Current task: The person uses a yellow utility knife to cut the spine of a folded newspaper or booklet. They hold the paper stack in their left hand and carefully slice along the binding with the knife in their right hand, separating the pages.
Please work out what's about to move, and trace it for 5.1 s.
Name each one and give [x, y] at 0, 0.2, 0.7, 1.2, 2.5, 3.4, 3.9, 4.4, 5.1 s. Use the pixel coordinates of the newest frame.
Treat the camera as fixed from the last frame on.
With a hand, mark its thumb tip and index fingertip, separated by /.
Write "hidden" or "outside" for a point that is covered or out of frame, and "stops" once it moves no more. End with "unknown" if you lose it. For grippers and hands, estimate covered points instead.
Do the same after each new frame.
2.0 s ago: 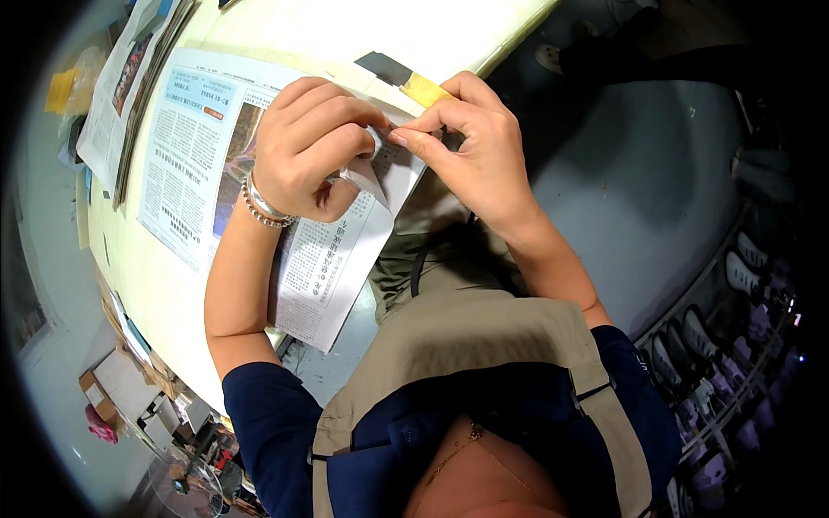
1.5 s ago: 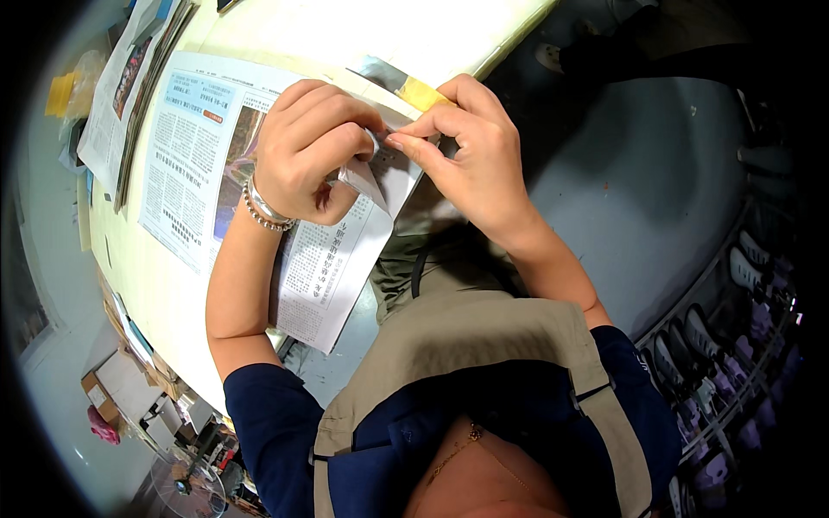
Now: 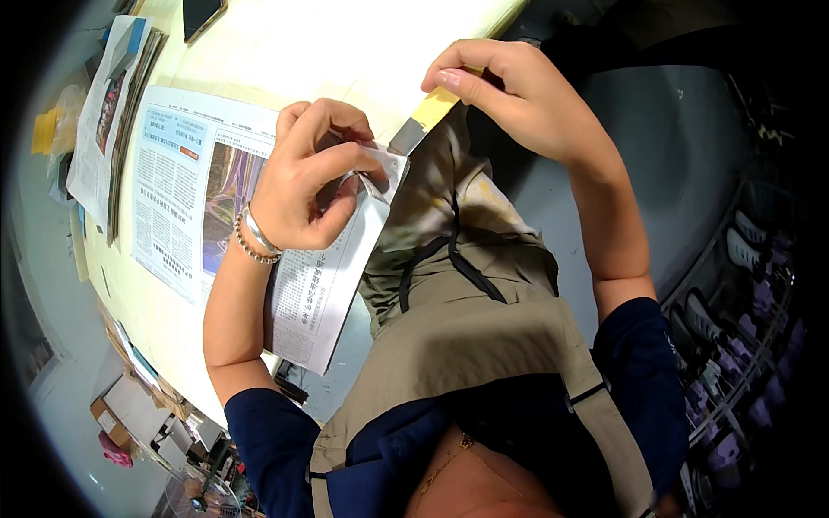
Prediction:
yellow-handled utility knife: [437, 106] [416, 124] [429, 122] [373, 257] [473, 149] [461, 153] [461, 152] [457, 155] [445, 126]
bound stack of newspapers: [263, 220] [263, 223] [261, 233] [258, 264] [265, 233] [264, 228] stops
left hand: [336, 193]/[366, 179] [333, 193]/[364, 175] [341, 183]/[365, 170] [315, 149]/[302, 159] [318, 193]/[335, 170] [314, 205]/[328, 188] [316, 197]/[325, 196] [320, 206]/[325, 199] [320, 202]/[330, 191]
right hand: [441, 78]/[433, 86] [412, 95]/[408, 106] [432, 96]/[424, 104] [375, 240]/[370, 238] [497, 147]/[489, 133] [487, 155]/[481, 139] [484, 154]/[480, 136] [483, 151]/[475, 135] [463, 104]/[447, 98]

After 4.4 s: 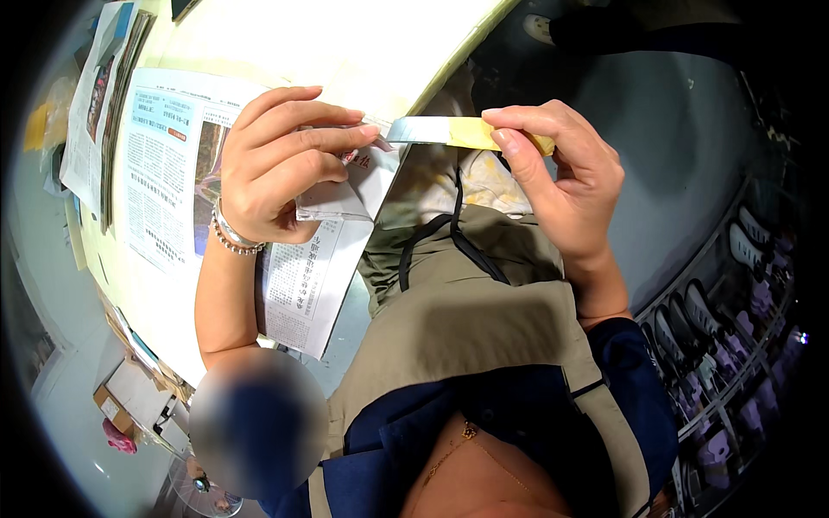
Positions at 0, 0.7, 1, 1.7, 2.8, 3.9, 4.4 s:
yellow-handled utility knife: [469, 132] [458, 100] [453, 89] [443, 84] [347, 310] [482, 134] [485, 137]
bound stack of newspapers: [259, 205] [257, 205] [258, 204] [258, 203] [246, 254] [260, 213] [261, 209]
right hand: [498, 129]/[491, 112] [479, 76]/[461, 70] [475, 66]/[464, 55] [445, 67]/[442, 58] [348, 319]/[343, 306] [510, 139]/[503, 120] [514, 146]/[509, 124]

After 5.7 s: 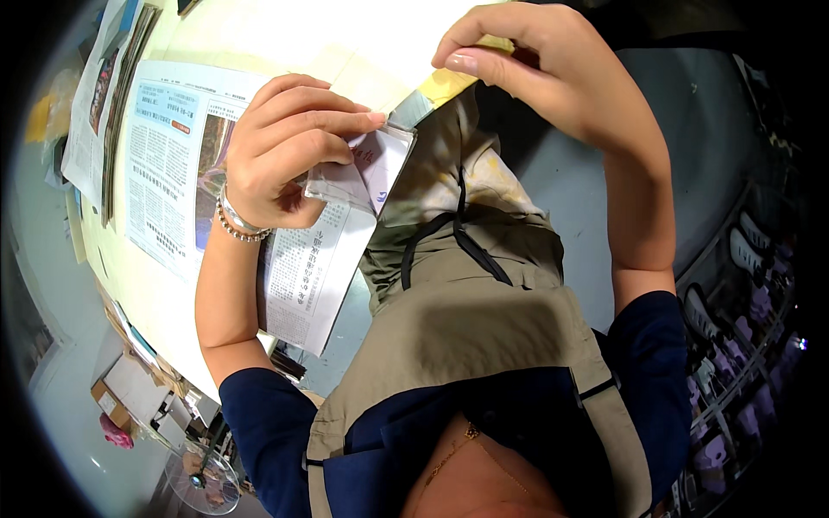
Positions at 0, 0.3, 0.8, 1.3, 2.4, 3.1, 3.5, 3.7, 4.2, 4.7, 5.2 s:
yellow-handled utility knife: [448, 82] [421, 97] [426, 135] [341, 337] [480, 135] [481, 139] [476, 141] stops
bound stack of newspapers: [262, 199] [263, 198] [262, 207] [254, 230] [265, 202] stops
left hand: [329, 186]/[331, 156] [315, 184]/[329, 156] [311, 176]/[332, 150] [263, 132]/[251, 122] [316, 185]/[323, 164] [311, 183]/[328, 166] [312, 183]/[330, 164] [313, 177]/[330, 165] [321, 170]/[324, 165] [311, 179]/[327, 164] [320, 176]/[323, 162]
right hand: [451, 53]/[453, 55] [417, 79]/[415, 74] [429, 118]/[421, 121] [343, 350]/[336, 337] [507, 143]/[507, 123] [509, 143]/[505, 125] [504, 151]/[502, 133] [498, 154]/[500, 134] [508, 147]/[497, 130] [506, 146]/[497, 127] [512, 141]/[495, 122]

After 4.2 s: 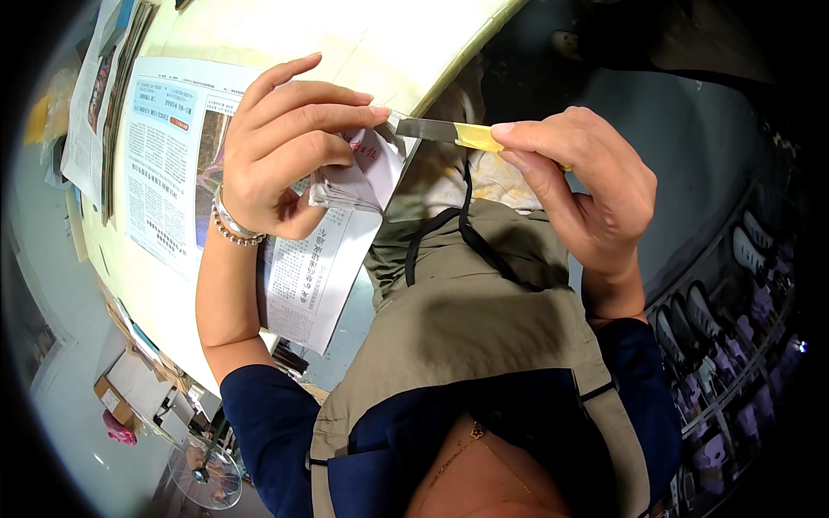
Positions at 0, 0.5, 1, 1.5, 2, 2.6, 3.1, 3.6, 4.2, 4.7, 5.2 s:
yellow-handled utility knife: [478, 137] [477, 133] [478, 132] [472, 81] [441, 78] [438, 108] [373, 259] [373, 314] [500, 133] [477, 144] [477, 145]
bound stack of newspapers: [262, 197] [262, 197] [263, 196] [266, 197] [267, 194] [267, 204] [260, 243] [257, 224] [268, 203] [267, 197] [265, 196]
left hand: [322, 166]/[324, 161] [311, 175]/[327, 160] [320, 173]/[324, 158] [327, 179]/[342, 148] [330, 178]/[344, 147] [330, 175]/[345, 145] [304, 131]/[289, 135] [309, 131]/[297, 133] [314, 181]/[321, 157] [330, 181]/[323, 160] [331, 179]/[321, 167]
right hand: [515, 143]/[505, 125] [513, 142]/[504, 122] [519, 137]/[502, 117] [489, 56]/[481, 54] [443, 58]/[441, 62] [441, 94]/[433, 93] [373, 263]/[370, 253] [372, 318]/[368, 310] [524, 138]/[521, 120] [500, 147]/[496, 130] [499, 150]/[496, 133]

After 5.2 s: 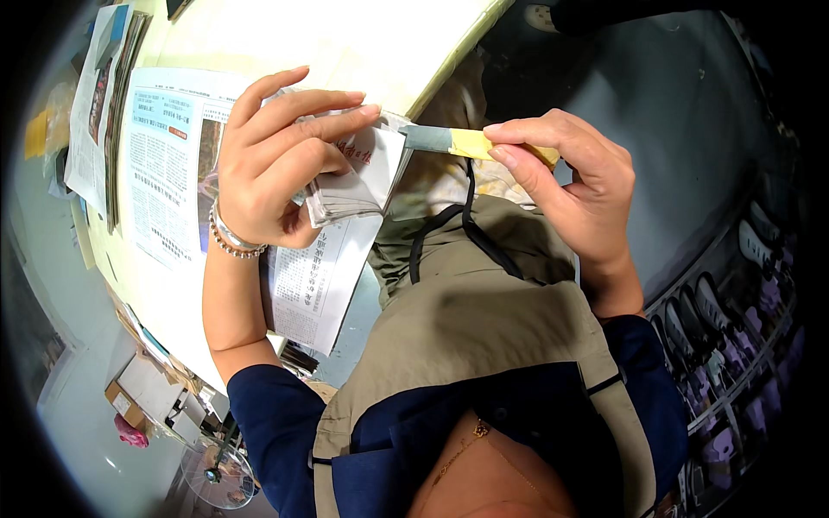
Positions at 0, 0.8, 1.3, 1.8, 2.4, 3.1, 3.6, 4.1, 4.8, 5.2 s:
yellow-handled utility knife: [475, 144] [474, 155] [467, 142] [466, 144] [473, 111] [449, 94] [420, 100] [426, 139] [353, 326] [357, 339]
bound stack of newspapers: [264, 202] [266, 198] [265, 197] [267, 192] [266, 196] [260, 199] [261, 202] [262, 216] [254, 254] [260, 230]
left hand: [329, 183]/[319, 171] [334, 188]/[316, 180] [339, 190]/[325, 173] [333, 198]/[318, 170] [335, 185]/[321, 172] [342, 188]/[331, 158] [333, 186]/[339, 149] [317, 171]/[330, 156] [282, 119]/[270, 114] [285, 142]/[281, 128]
right hand: [499, 147]/[494, 130] [497, 160]/[493, 144] [497, 149]/[492, 130] [485, 149]/[484, 132] [501, 113]/[494, 96] [450, 75]/[443, 66] [420, 81]/[430, 88] [429, 128]/[422, 126] [347, 337]/[345, 323] [358, 346]/[357, 338]

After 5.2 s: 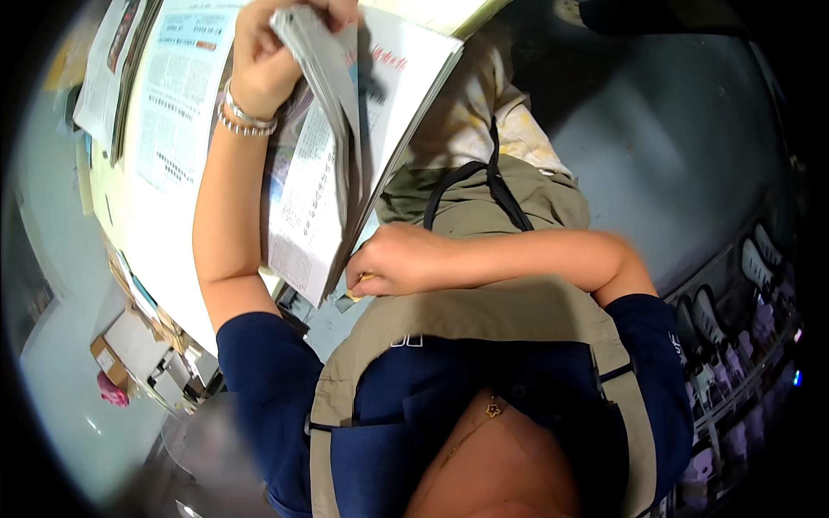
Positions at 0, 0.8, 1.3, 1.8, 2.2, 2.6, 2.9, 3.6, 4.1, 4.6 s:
yellow-handled utility knife: [361, 286] [520, 79] [540, 68] [525, 76] [525, 79] [522, 79] [523, 74] [525, 56] stops
bound stack of newspapers: [281, 135] [297, 106] [295, 105] [297, 103] [298, 96] [298, 91] [299, 89] [298, 89] [297, 88] hidden
left hand: [329, 44]/[324, 38] [350, 72]/[335, 66] [352, 89]/[386, 61] [364, 91]/[360, 60] [378, 103]/[353, 75] [371, 88]/[350, 81] stops
right hand: [362, 294]/[361, 286] [536, 87]/[535, 70] [560, 74]/[562, 61] [548, 83]/[546, 66] [543, 87]/[543, 71] [542, 91]/[543, 71] [544, 84]/[546, 67] [546, 67]/[546, 48] stops

